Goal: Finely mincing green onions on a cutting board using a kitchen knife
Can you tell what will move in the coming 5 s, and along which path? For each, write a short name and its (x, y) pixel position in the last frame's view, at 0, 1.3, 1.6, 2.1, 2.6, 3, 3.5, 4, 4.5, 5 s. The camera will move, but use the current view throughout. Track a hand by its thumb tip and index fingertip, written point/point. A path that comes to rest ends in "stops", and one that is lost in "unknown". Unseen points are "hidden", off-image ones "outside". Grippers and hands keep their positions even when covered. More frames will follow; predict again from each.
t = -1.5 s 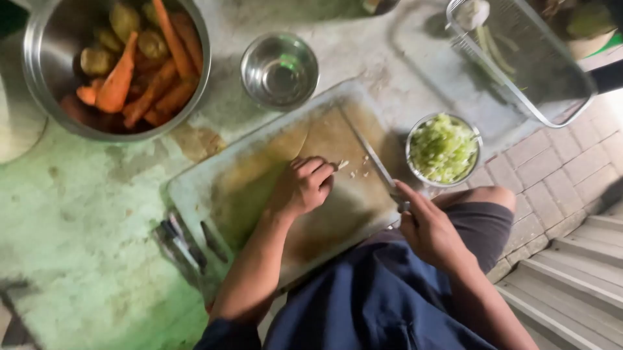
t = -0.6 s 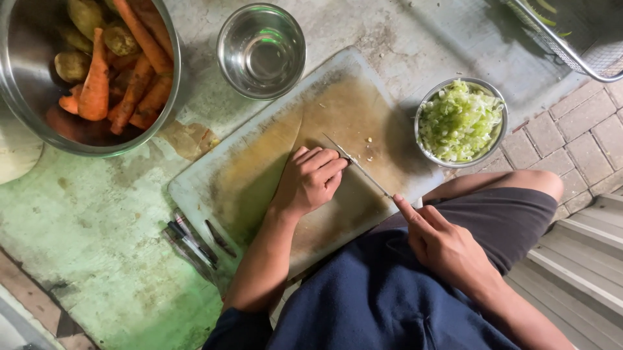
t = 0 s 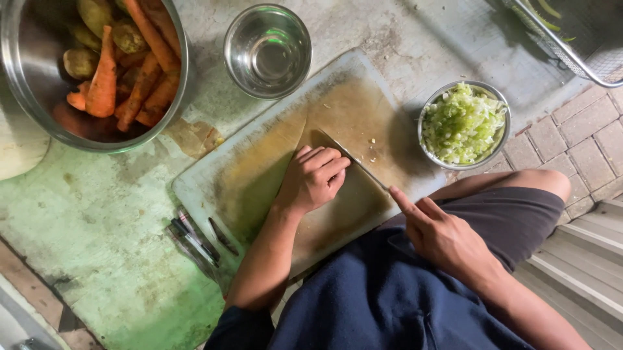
large kitchen knife: (371, 175) (387, 193) (374, 182) (395, 183) (400, 197) (371, 168) (382, 185) (354, 162) (378, 184) (359, 169)
short green onion stalk: hidden (348, 162) (354, 165) (364, 169) (363, 171) hidden hidden hidden hidden hidden
left hand: (336, 162)/(341, 169) (336, 164)/(338, 173) (338, 165)/(344, 168) (355, 169)/(350, 181) (356, 172)/(356, 179) (356, 173)/(354, 183) (357, 173)/(354, 182) (356, 176)/(352, 185) (353, 176)/(345, 187) (353, 176)/(347, 187)
right hand: (409, 225)/(394, 189) (431, 241)/(414, 208) (419, 228)/(398, 197) (440, 225)/(422, 197) (450, 243)/(428, 213) (414, 209)/(393, 179) (427, 232)/(406, 200) (396, 204)/(377, 175) (425, 228)/(401, 197) (400, 216)/(378, 182)

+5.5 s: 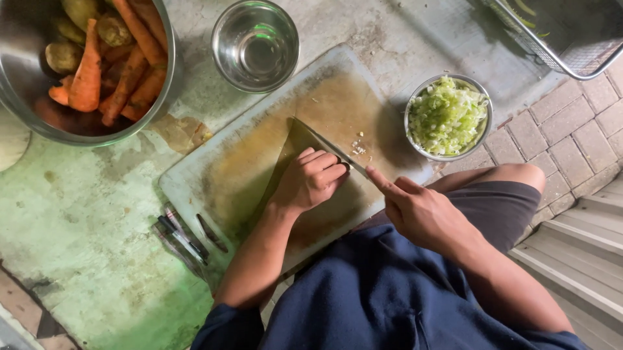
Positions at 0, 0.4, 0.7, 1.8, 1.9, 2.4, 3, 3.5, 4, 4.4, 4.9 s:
large kitchen knife: (349, 159) (352, 164) (330, 144) (334, 146) (332, 144) (359, 170) (333, 145) (358, 172) (332, 144) (353, 166) (335, 148)
right hand: (391, 203)/(367, 168) (393, 209)/(373, 178) (371, 185)/(350, 152) (373, 188)/(353, 155) (371, 184)/(349, 150) (398, 209)/(375, 171) (369, 180)/(349, 148) (392, 214)/(374, 176) (368, 187)/(351, 149) (388, 208)/(367, 170) (371, 191)/(353, 154)

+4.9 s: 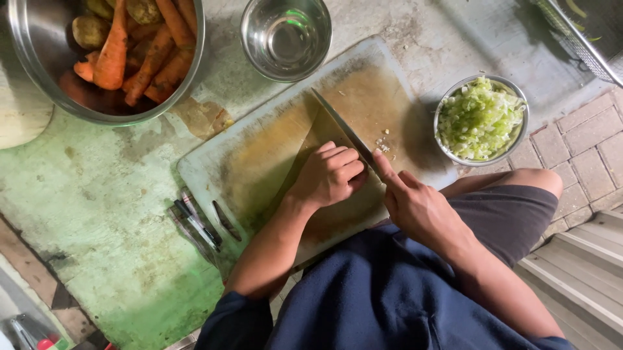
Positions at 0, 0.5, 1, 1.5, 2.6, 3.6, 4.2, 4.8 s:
large kitchen knife: (359, 145) (376, 164) (363, 150) (374, 163) (360, 149) (424, 151) (490, 163) (571, 232)
left hand: (358, 169)/(352, 177) (362, 162)/(354, 171) (360, 164)/(355, 173) (360, 164)/(351, 173) (360, 165)/(352, 174) (392, 178)/(380, 164) (511, 218)/(530, 168) (479, 180)/(506, 129)
right hand: (393, 192)/(378, 153) (408, 209)/(393, 168) (397, 196)/(381, 157) (405, 208)/(390, 162) (393, 202)/(381, 159) (451, 204)/(457, 190) (512, 217)/(529, 223) (602, 290)/(612, 299)

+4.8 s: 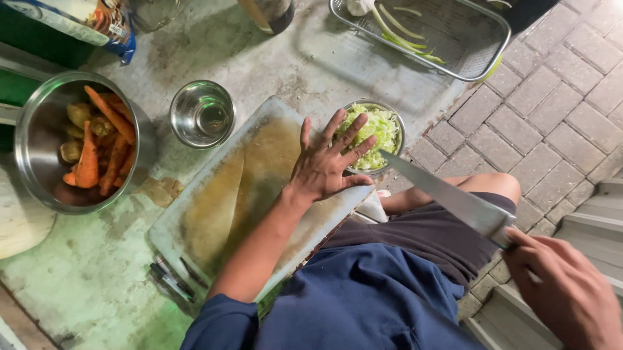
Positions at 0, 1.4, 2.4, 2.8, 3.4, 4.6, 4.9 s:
large kitchen knife: (467, 208) (342, 216) (418, 202) (416, 192) (445, 216) (474, 186) (478, 187)
minced green onion bits: hidden (292, 195) (372, 135) hidden hidden hidden hidden
left hand: (371, 184)/(378, 138) (307, 203)/(290, 187) (365, 136)/(367, 125) (400, 174)/(406, 147) (388, 163)/(382, 122) unknown
right hand: (508, 255)/(517, 261) (380, 228)/(355, 212) (454, 242)/(442, 209) (451, 231)/(440, 200) (490, 263)/(477, 229) (486, 222)/(485, 194) (492, 217)/(490, 189)

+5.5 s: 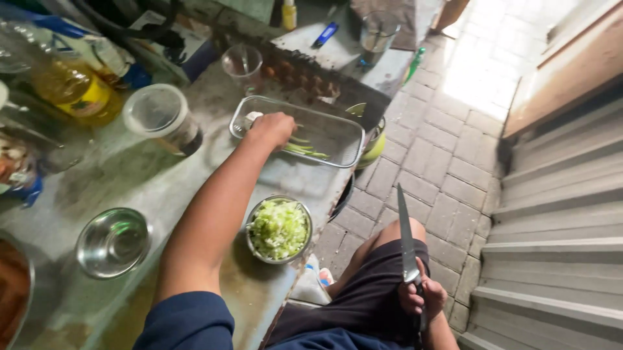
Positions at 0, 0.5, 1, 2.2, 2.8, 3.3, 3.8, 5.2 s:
large kitchen knife: (409, 255) (415, 265) (408, 267) (297, 305) (255, 300) (242, 309) (250, 302) (263, 316)
pale green onion stalk: hidden hidden (289, 110) (209, 296) hidden hidden (211, 295) hidden
left hand: (273, 139)/(288, 138) (273, 136)/(287, 139) (271, 112)/(283, 114) (220, 292)/(211, 270) (205, 298)/(220, 283) (211, 297)/(212, 297) (204, 300)/(210, 294) (198, 293)/(190, 308)
right hand: (426, 285)/(417, 259) (436, 297)/(425, 271) (433, 296)/(419, 270) (338, 344)/(321, 306) (281, 336)/(273, 299) (273, 343)/(260, 313) (276, 338)/(266, 300) outside/(280, 330)

